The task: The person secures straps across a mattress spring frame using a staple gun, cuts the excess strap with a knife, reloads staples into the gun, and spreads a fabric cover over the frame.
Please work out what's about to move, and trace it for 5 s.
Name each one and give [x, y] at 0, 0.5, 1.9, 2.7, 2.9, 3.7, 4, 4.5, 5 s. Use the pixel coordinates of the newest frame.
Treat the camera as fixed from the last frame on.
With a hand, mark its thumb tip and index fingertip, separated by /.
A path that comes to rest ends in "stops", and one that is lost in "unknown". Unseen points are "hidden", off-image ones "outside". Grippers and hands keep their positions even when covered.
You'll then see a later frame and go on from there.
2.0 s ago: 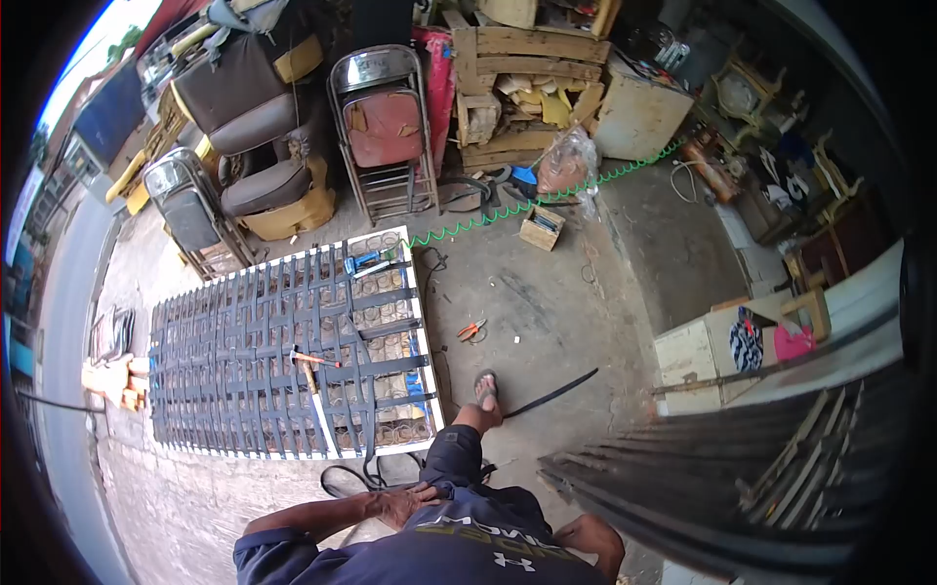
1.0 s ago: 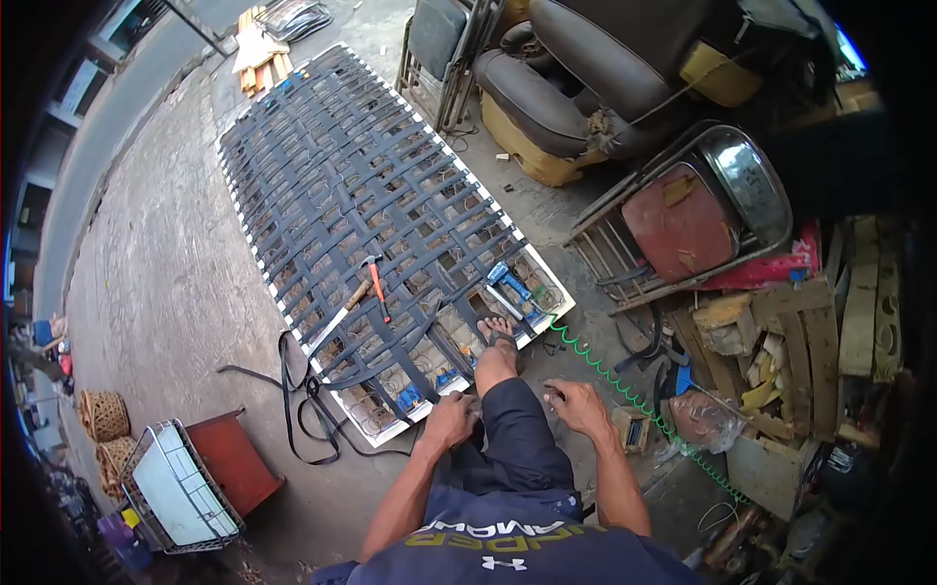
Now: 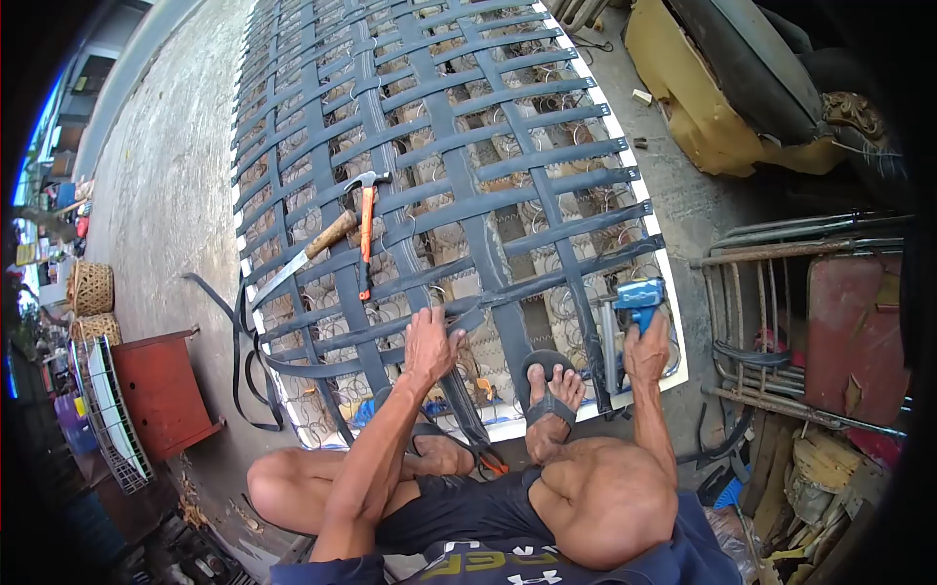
blue pneumatic staple gun: [635, 303] [678, 310] [655, 350] [655, 350] [655, 350] [655, 350] [671, 335] [720, 324] [696, 286]
long black rubber strap: [271, 358] [257, 330] [309, 364] [321, 366] [326, 366] [418, 349] [402, 351] [412, 352] [416, 350]
green coiled air hose: [679, 527] [679, 527] [679, 527] [679, 527] [679, 527] [679, 527] [679, 527] [722, 426] [757, 342]
left hand: [460, 331]/[443, 319] [390, 339]/[373, 337] [471, 361]/[463, 357] [500, 348]/[517, 338] [507, 345]/[512, 329] [587, 308]/[586, 286] [632, 283]/[623, 287] [641, 286]/[633, 288] [644, 282]/[634, 286]
right hand: [636, 327]/[653, 313] [683, 334]/[698, 314] [508, 377]/[531, 341] [526, 333]/[535, 331] [528, 326]/[533, 334] [677, 274]/[677, 280] [678, 344]/[695, 326] [712, 346]/[714, 348] [696, 305]/[701, 292]

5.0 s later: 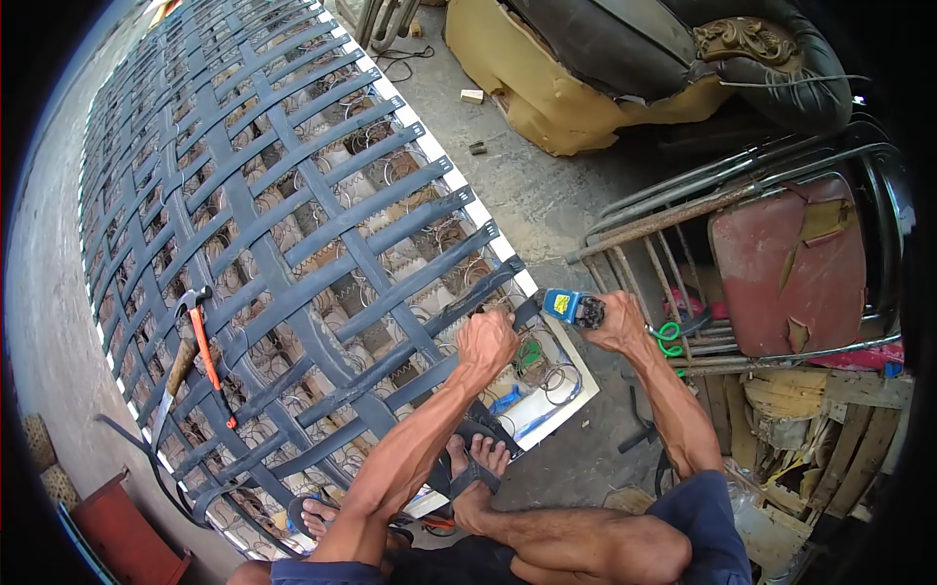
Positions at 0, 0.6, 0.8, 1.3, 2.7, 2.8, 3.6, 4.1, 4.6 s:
blue pneumatic staple gun: [572, 309] [571, 303] [572, 299] [575, 305] [551, 386] [529, 404] [443, 467] [426, 483] [200, 417]
long black rubber strap: [300, 462] [300, 462] [300, 464] [300, 465] [200, 513] [199, 513] [171, 521] [188, 496] [202, 495]
green coiled air hose: [668, 341] [673, 350] [670, 353] [673, 365] hidden hidden hidden hidden hidden
left hand: [510, 319]/[500, 326] [508, 309]/[499, 315] [511, 317]/[500, 323] [511, 318]/[501, 323] [197, 523]/[221, 539] [197, 521]/[228, 529] [184, 525]/[192, 524] [214, 499]/[223, 504] [227, 493]/[237, 498]
right hand: [579, 325]/[582, 306] [578, 316]/[588, 309] [578, 326]/[589, 320] [578, 321]/[591, 317] [548, 402]/[557, 397] [527, 453]/[538, 444] [490, 470]/[508, 453] [469, 464]/[487, 443] [290, 419]/[305, 378]

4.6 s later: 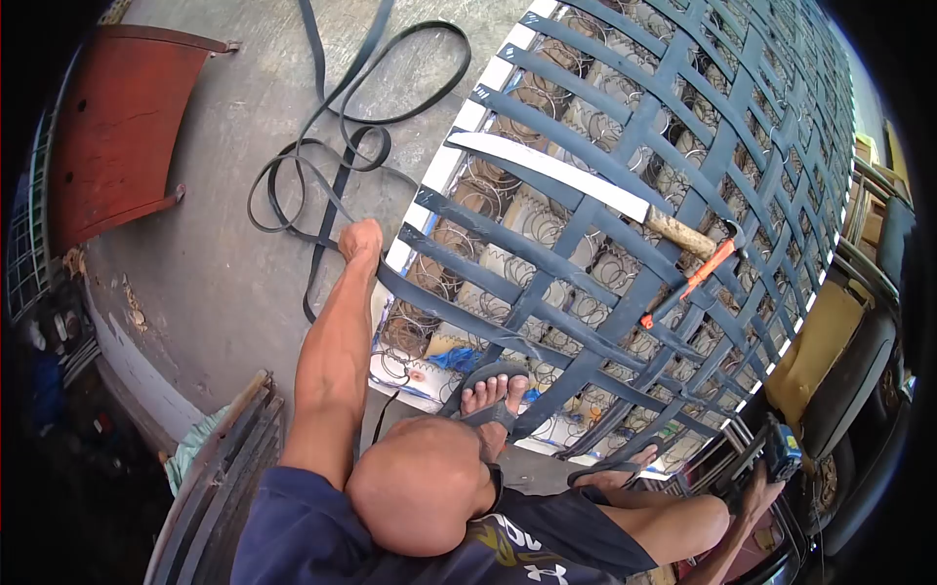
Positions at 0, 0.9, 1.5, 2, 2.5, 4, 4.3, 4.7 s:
blue pneumatic staple gun: [780, 448] [478, 304] [646, 371] [631, 320] [399, 307] [402, 319] stops
long black rubber strap: [325, 190] [328, 186] [324, 176] [333, 168] [331, 177] stops
green coiled air hose: hidden [610, 461] [686, 467] [680, 481] [563, 413] [563, 409] [557, 415] [555, 414]
left hand: [367, 229]/[365, 242] [384, 217]/[386, 225] [372, 213]/[372, 223] [381, 207]/[384, 225] [371, 214]/[380, 235] [400, 221]/[403, 232] stops
right hand: [762, 462]/[771, 453] [498, 339]/[495, 296] [637, 404]/[634, 377] [626, 366]/[629, 349] [400, 340]/[405, 305] [404, 345]/[412, 303] [395, 358]/[412, 310] [396, 351]/[413, 313]

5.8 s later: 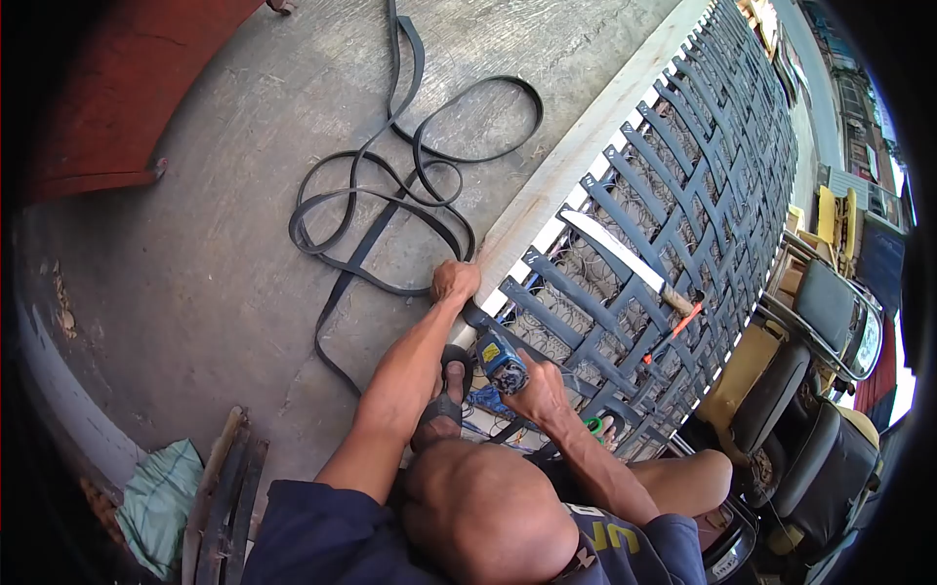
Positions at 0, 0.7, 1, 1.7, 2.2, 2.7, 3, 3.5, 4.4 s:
blue pneumatic staple gun: [502, 364] [667, 344] [681, 368] [656, 386] stops
orange-handled claw hammer: [681, 326] [681, 326] [681, 326] [544, 367] [501, 358] [495, 357] [601, 326] [621, 331] [621, 331]
long knife with wooden handle: [632, 262] [632, 262] [632, 262] [632, 262] [632, 262] [632, 262] [632, 262] [623, 249] [478, 283]
long black rubber strap: [388, 209] [402, 200] [406, 200] [404, 203] [395, 198] [399, 200] [405, 203] [442, 220] [422, 219]
green coiled air hose: [594, 429] [625, 474] [627, 478] [646, 489] stops
left hand: [467, 267]/[459, 275] [461, 269]/[455, 274] [454, 267]/[449, 274] [455, 264]/[449, 268] [449, 264]/[444, 267] [454, 264]/[453, 273] [443, 255]/[429, 265] [464, 313]/[452, 298] [471, 325]/[455, 320]
right hand: [504, 386]/[516, 353] [660, 363]/[673, 356] [673, 360]/[700, 352] [555, 399]/[561, 390] [514, 392]/[522, 387] [510, 396]/[521, 395] [611, 361]/[617, 363] [678, 309]/[683, 296] [494, 361]/[495, 362]

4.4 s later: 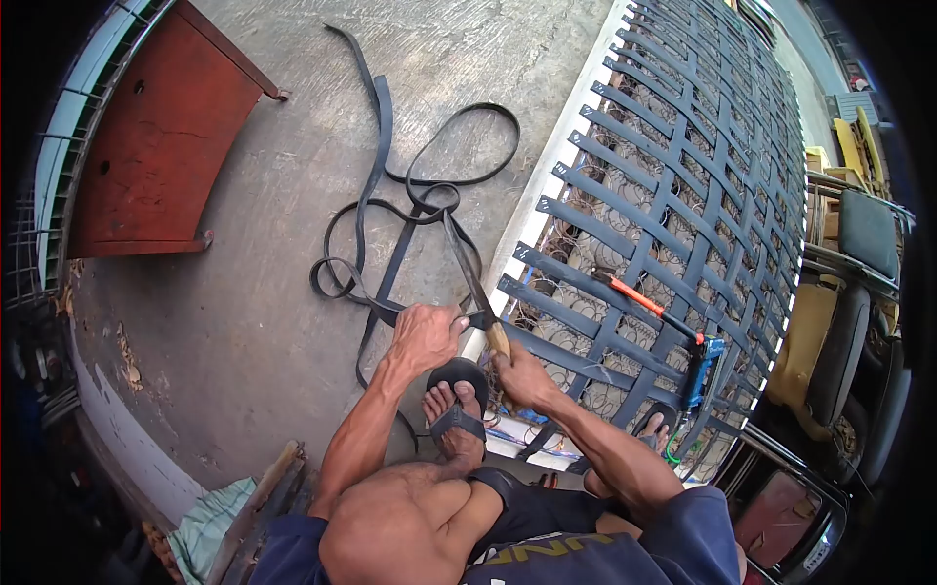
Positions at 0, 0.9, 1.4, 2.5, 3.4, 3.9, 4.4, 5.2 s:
long knife with wooden handle: [474, 285] [468, 290] [462, 294] [706, 224] stops
long black rubber strap: [403, 234] [409, 235] [441, 229] [464, 244] [469, 246] [474, 245] [456, 237] [527, 282]
left hand: [464, 319]/[452, 319] [460, 347]/[447, 350] [464, 356]/[450, 360] [548, 398]/[539, 393] [548, 387]/[541, 385] [569, 396]/[557, 393] [568, 394]/[553, 393] [532, 398]/[538, 378]
right hand: [496, 353]/[504, 358] [488, 363]/[505, 357] [483, 365]/[498, 360] [568, 419]/[574, 414] [557, 421]/[574, 419] [585, 410]/[589, 405] [573, 405]/[576, 407] [712, 453]/[714, 460]

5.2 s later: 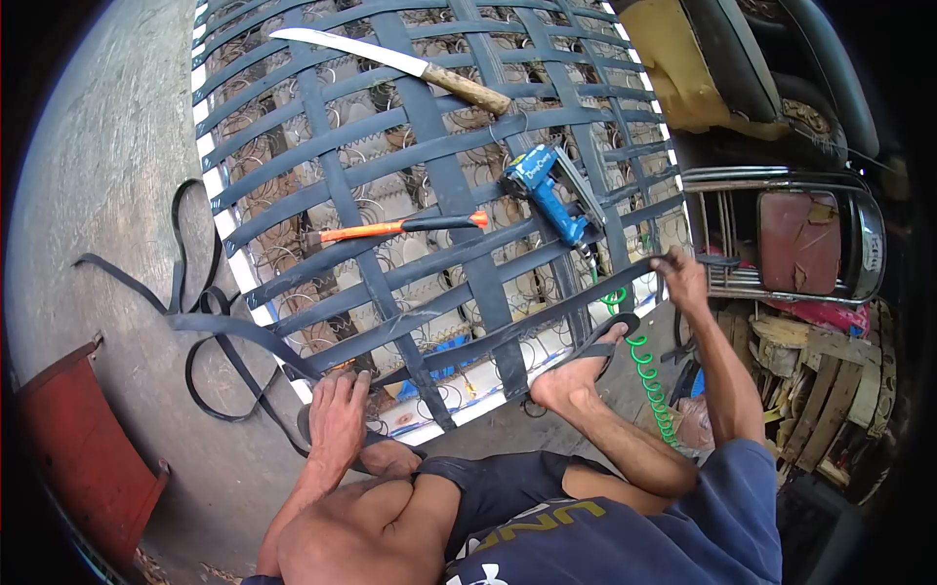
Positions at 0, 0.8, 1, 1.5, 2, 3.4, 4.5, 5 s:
long black rubber strap: [256, 336] [715, 368] [584, 292] [550, 285] [550, 286] [528, 279] [535, 284] [557, 277]
green coiled air hose: [644, 366] [644, 366] [690, 398] [650, 389] stops
left hand: [367, 406]/[356, 386] [683, 372]/[705, 311] [596, 343]/[576, 327] [559, 315]/[542, 305] [554, 310]/[538, 299] [558, 302]/[562, 301] [554, 323]/[545, 324] [578, 310]/[574, 296]
right hand: [654, 262]/[664, 264] [749, 365]/[743, 349] [637, 284]/[632, 288] [568, 310]/[589, 295] [580, 319]/[599, 304] [592, 289]/[585, 278] [596, 295]/[598, 290] [598, 291]/[602, 290]

